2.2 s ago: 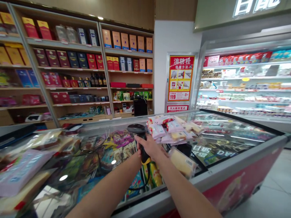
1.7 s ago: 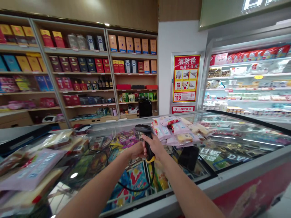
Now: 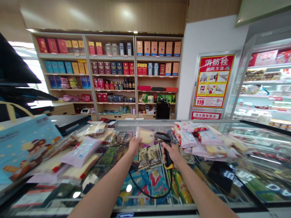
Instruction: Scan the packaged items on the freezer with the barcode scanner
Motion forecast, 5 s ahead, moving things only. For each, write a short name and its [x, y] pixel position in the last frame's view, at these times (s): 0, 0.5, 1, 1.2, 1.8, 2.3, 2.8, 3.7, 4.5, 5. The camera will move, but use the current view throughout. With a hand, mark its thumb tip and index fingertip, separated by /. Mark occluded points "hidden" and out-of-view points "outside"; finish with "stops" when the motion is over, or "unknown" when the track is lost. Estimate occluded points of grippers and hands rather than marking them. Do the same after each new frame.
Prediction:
black and yellow barcode scanner: [165, 146] [164, 148] [164, 150] [160, 149] [115, 146] [109, 149] [139, 144] [192, 140] [177, 151] [175, 151]
clear packet of yellow bread: [145, 136] [146, 137] [146, 138] [145, 136] [103, 133] [98, 133] [84, 139] [77, 142] stops
pink bread packet: [186, 137] [186, 137] [186, 137] [186, 137] [186, 137] [186, 137] [186, 137] hidden [157, 134] [157, 135]
left hand: [144, 139]/[140, 137] [143, 140]/[141, 138] [144, 141]/[141, 139] [142, 140]/[139, 138] [98, 139]/[94, 138] [85, 139]/[80, 138] [106, 133]/[101, 129] unknown
right hand: [161, 142]/[163, 146] [158, 144]/[161, 149] [158, 145]/[161, 150] [154, 145]/[157, 151] [108, 141]/[112, 147] [101, 145]/[106, 150] [133, 139]/[137, 145] [187, 135]/[187, 140] [170, 146]/[174, 150] [169, 147]/[173, 153]

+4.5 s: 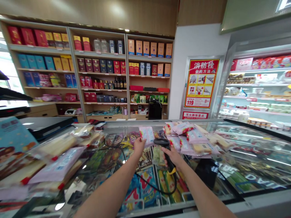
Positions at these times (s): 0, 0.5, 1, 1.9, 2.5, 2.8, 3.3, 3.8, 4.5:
black and yellow barcode scanner: [166, 151] [165, 151] [159, 149] [94, 155] [107, 152] [138, 145] [178, 140] [179, 138] [166, 144]
pink bread packet: [147, 135] [147, 136] [144, 134] [75, 138] [71, 137] [68, 140] stops
pink bread packet: [182, 128] [182, 128] [182, 128] [182, 128] [182, 128] [182, 128] [182, 128] [168, 132] [149, 137]
left hand: [147, 139]/[145, 139] [146, 140]/[144, 141] [144, 138]/[143, 138] [72, 142]/[73, 142] [69, 142]/[71, 135] [122, 137]/[121, 135] [175, 130]/[172, 133] unknown
right hand: [160, 147]/[163, 151] [159, 148]/[163, 153] [154, 146]/[157, 150] [83, 151]/[92, 155] [98, 146]/[104, 153] [131, 140]/[135, 147] [173, 136]/[174, 140] [175, 134]/[176, 139] [163, 141]/[165, 146]

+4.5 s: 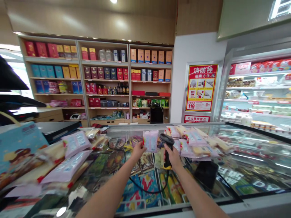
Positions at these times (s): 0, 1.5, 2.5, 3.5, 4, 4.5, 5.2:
black and yellow barcode scanner: [167, 147] [158, 155] [102, 155] [160, 147] [178, 141] [178, 141] [162, 155]
pink bread packet: [151, 140] [144, 137] [70, 145] [68, 159] stops
pink bread packet: [195, 137] [195, 137] [195, 137] [195, 137] [195, 137] [177, 131] [145, 139]
left hand: [147, 150]/[147, 146] [142, 145]/[141, 142] [69, 146]/[58, 142] [144, 143]/[144, 141] unknown
right hand: [163, 144]/[166, 149] [152, 151]/[156, 155] [93, 153]/[100, 158] [155, 143]/[158, 149] [175, 139]/[175, 142] [174, 139]/[174, 143] [156, 151]/[159, 156]

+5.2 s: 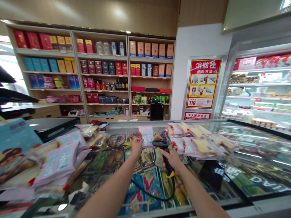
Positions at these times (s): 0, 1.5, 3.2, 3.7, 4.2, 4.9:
black and yellow barcode scanner: [164, 153] [147, 152] [159, 146] [180, 141] [178, 144] [170, 154]
pink bread packet: [146, 136] [131, 134] [41, 201] stops
pink bread packet: [177, 145] [177, 145] [177, 145] [170, 145] [163, 144] [153, 135]
left hand: [144, 138]/[140, 141] [129, 139]/[127, 140] [141, 140]/[142, 139] unknown
right hand: [158, 149]/[162, 154] [140, 149]/[144, 155] [153, 142]/[156, 148] [175, 139]/[176, 144] [174, 139]/[175, 146] [164, 148]/[168, 154]

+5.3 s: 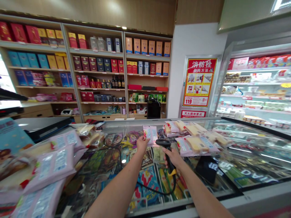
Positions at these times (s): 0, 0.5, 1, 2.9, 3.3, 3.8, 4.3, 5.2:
black and yellow barcode scanner: [166, 152] [160, 151] [124, 152] [178, 141] [176, 146] [171, 153] [169, 154] [123, 157]
pink bread packet: [151, 135] [145, 135] [107, 142] [105, 148] stops
pink packet showing yellow bread: [197, 144] [197, 144] [197, 144] [191, 143] [156, 140] [152, 136] [152, 136] [108, 139]
left hand: [151, 139]/[148, 138] [147, 137]/[143, 138] [109, 144]/[108, 141] [174, 140]/[178, 146] [151, 138]/[148, 139] [147, 135]/[145, 138] [147, 137]/[145, 138] unknown
right hand: [161, 147]/[164, 153] [154, 146]/[157, 153] [116, 148]/[120, 157] [174, 140]/[174, 142] [171, 141]/[173, 147] [164, 149]/[167, 154] [164, 150]/[166, 154] [116, 153]/[121, 159]

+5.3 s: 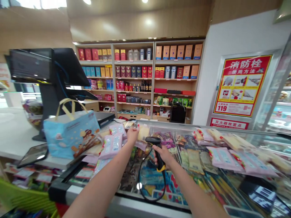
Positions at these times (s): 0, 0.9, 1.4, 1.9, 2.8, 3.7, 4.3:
black and yellow barcode scanner: [156, 150] [187, 149] [215, 150] [216, 150] [207, 158] [192, 154] [153, 147]
pink packet showing yellow bread: [143, 133] [138, 136] [138, 136] [138, 136] [138, 136] [138, 136] hidden
pink bread packet: [224, 159] [224, 159] [224, 159] [208, 149] [184, 135] [174, 133] [140, 129]
left hand: [138, 131]/[137, 131] [180, 140]/[179, 140] unknown
right hand: [151, 145]/[153, 150] [182, 143]/[183, 149] [210, 145]/[210, 150] [211, 145]/[211, 150] [200, 151]/[203, 157] [186, 148]/[188, 154] [148, 143]/[151, 150]

